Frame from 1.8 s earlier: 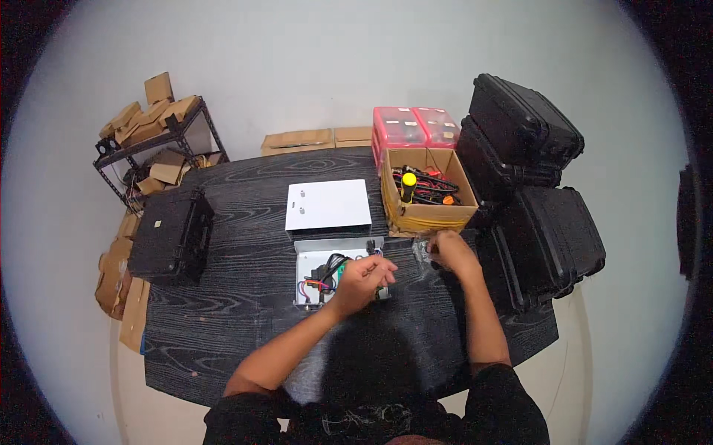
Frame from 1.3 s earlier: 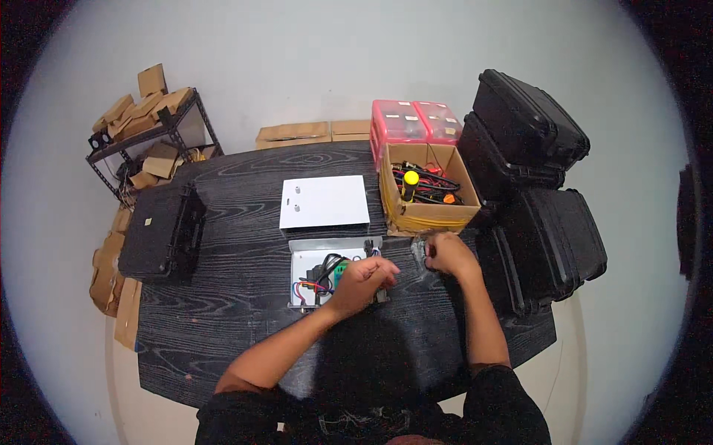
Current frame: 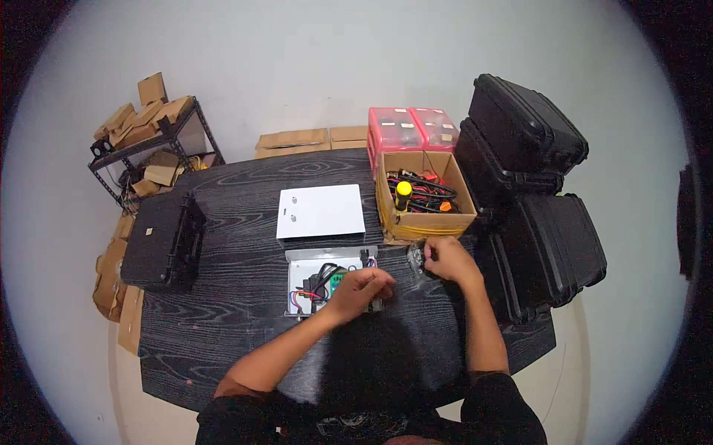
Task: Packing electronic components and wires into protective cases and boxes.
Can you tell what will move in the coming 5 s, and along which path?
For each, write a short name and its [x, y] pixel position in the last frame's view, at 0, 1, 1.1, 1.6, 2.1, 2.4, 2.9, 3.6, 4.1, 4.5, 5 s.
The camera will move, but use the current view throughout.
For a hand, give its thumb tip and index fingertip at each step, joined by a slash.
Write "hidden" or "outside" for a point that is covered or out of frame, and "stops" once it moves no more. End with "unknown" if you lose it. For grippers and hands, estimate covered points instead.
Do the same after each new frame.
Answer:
right hand: [429, 260]/[432, 255] [412, 249]/[411, 248] [425, 246]/[424, 246] [424, 262]/[425, 260] [428, 254]/[431, 253] [424, 260]/[427, 260] [426, 260]/[428, 259] [418, 256]/[418, 251] [394, 270]/[387, 263] [410, 256]/[408, 249] [426, 262]/[428, 257]

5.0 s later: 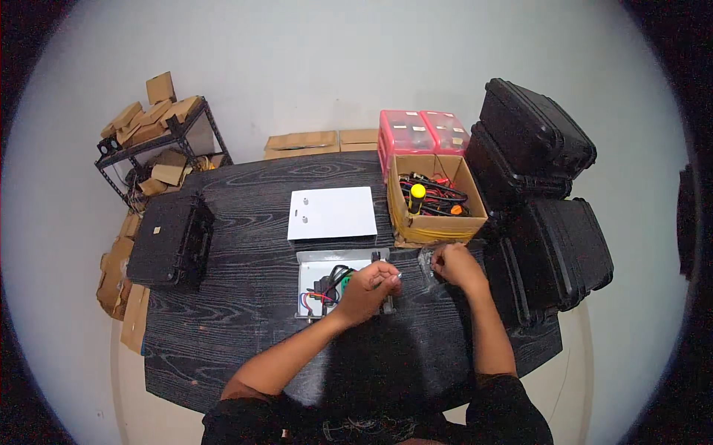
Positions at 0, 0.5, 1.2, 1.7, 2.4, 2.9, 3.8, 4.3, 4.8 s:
left hand: [395, 278]/[397, 276] [396, 278]/[398, 275] [397, 279]/[398, 277] [397, 279]/[399, 276] [396, 278]/[398, 276] [397, 280]/[397, 273] [387, 278]/[387, 268] [338, 267]/[338, 263] [321, 272]/[325, 271]
right hand: [437, 266]/[438, 262] [437, 266]/[438, 263] [420, 261]/[418, 258] [407, 272]/[402, 266] [404, 275]/[401, 273] [404, 274]/[403, 269] [397, 272]/[397, 268] [388, 272]/[383, 270] [386, 281]/[382, 281]

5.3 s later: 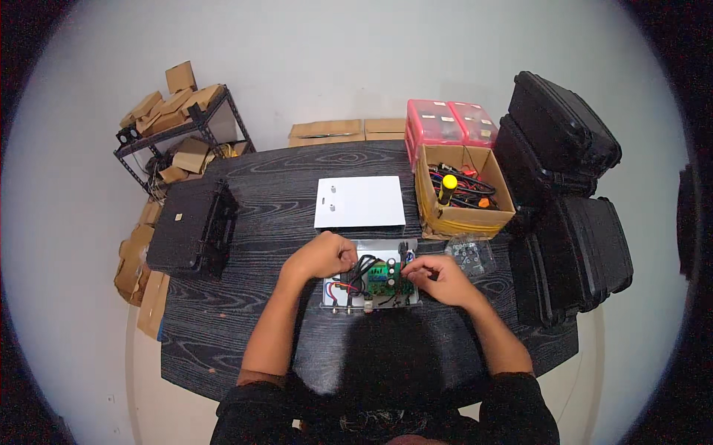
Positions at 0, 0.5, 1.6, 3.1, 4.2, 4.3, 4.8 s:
open metal chassis with circuit board and wires: [370, 275] [370, 275] [371, 276] [371, 277] [372, 281] [373, 286] [390, 301]
left hand: [346, 264]/[350, 261] [346, 266]/[353, 262] [340, 289]/[352, 264] [341, 288]/[352, 265] [326, 273]/[340, 255] [322, 278]/[335, 265] [340, 322]/[350, 321]
right hand: [409, 275]/[405, 274] [407, 278]/[404, 274] [405, 308]/[402, 294] [405, 307]/[401, 295] [416, 323]/[401, 296] [421, 316]/[405, 288] [428, 293]/[421, 268]

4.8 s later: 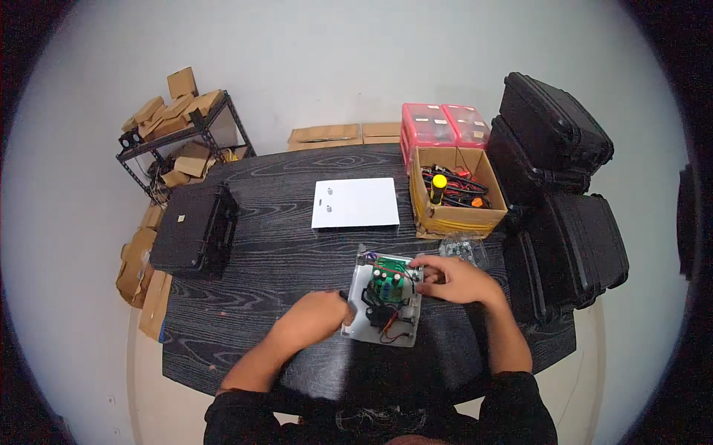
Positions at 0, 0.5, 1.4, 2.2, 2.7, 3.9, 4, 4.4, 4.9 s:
open metal chassis with circuit board and wires: [383, 297] [390, 291] [386, 258] stops
left hand: [336, 320]/[346, 318] [389, 342]/[392, 328] [374, 308]/[379, 285] [387, 299]/[382, 285] [389, 295]/[379, 265] [387, 294]/[388, 273] stops
right hand: [421, 290]/[414, 266] [405, 283]/[396, 253] [470, 237]/[464, 234] [398, 275]/[400, 265] [404, 274]/[403, 266] [465, 249]/[456, 243] [461, 250]/[450, 244] [459, 247]/[450, 243] [460, 249]/[456, 248]

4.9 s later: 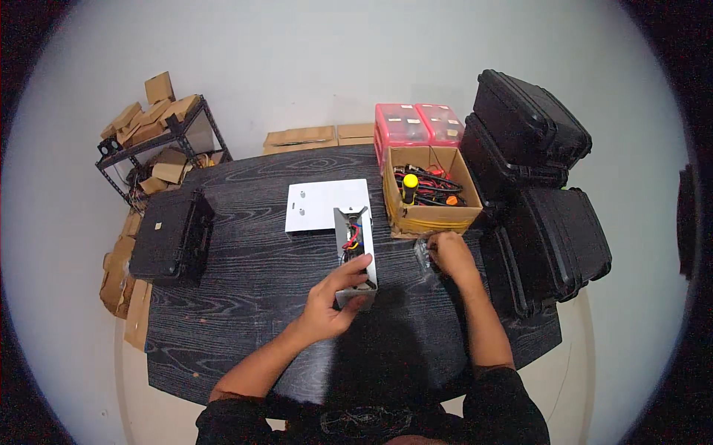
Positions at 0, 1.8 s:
right hand: [437, 247]/[433, 246] [374, 274]/[376, 270]

